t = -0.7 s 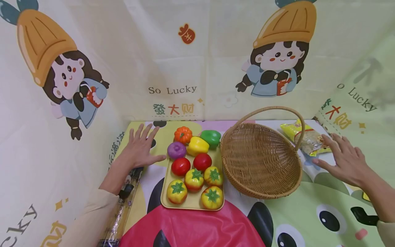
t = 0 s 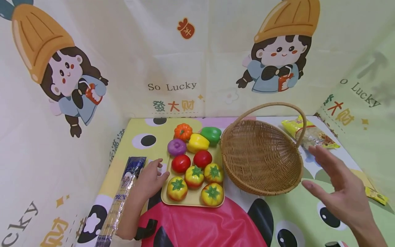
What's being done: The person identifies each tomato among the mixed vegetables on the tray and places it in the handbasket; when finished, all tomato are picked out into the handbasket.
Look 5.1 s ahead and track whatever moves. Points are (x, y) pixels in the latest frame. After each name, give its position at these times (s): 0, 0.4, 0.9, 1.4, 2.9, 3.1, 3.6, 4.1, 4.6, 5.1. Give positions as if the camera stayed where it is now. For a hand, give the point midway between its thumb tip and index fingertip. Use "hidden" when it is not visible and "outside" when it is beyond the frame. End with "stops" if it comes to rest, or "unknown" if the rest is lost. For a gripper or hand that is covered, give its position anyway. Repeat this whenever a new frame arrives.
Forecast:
yellow-red tomato with green leaves: (212, 195) (212, 195) (212, 195) (212, 195) (210, 194) (209, 199) (227, 191) (252, 150) (244, 145) (242, 147)
right hand: (312, 168) (246, 202) (217, 199) (215, 196) (213, 196) (214, 201) (234, 191) (259, 149) (248, 142) (244, 145)

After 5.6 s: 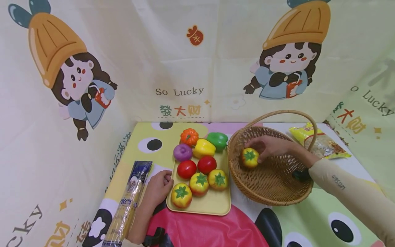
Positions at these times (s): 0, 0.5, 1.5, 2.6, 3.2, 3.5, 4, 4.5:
right hand: (252, 155) (252, 155) (254, 153) (264, 144) (236, 183) (203, 200) (184, 202) (180, 197)

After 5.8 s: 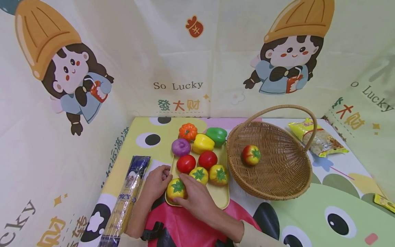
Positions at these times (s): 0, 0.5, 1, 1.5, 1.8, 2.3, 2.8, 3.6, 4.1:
yellow-red tomato with green leaves: (177, 190) (176, 192) (176, 193) (176, 193) (176, 194) (175, 194) (182, 192) (245, 171) (271, 161)
right hand: (175, 188) (172, 193) (171, 195) (173, 195) (172, 196) (172, 195) (181, 193) (249, 171) (276, 159)

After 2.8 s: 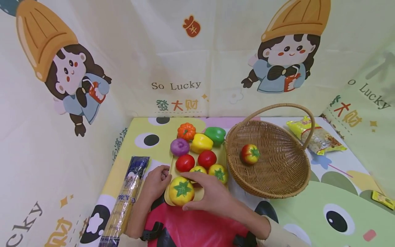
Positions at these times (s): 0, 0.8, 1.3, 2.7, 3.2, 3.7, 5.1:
yellow-red tomato with green leaves: (181, 191) (245, 170) (271, 159) (247, 158) (245, 160) (245, 163) (246, 164)
right hand: (180, 193) (248, 170) (274, 157) (248, 160) (246, 162) stops

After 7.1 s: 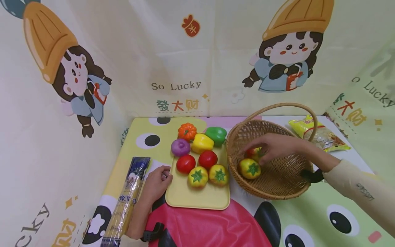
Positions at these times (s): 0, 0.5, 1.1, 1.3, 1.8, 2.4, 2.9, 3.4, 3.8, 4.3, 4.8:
right hand: (252, 158) (260, 147) (246, 163) (235, 173) (208, 184) (198, 178) (196, 178) (195, 180) (195, 180) (194, 178) (195, 176)

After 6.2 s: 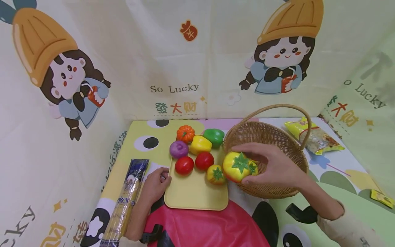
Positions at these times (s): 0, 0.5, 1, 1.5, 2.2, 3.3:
yellow-red tomato with green leaves: (236, 167) (254, 148) (250, 143) (244, 144) (240, 146) (238, 149)
right hand: (238, 167) (257, 146) (252, 142) (246, 142) (241, 145) (238, 149)

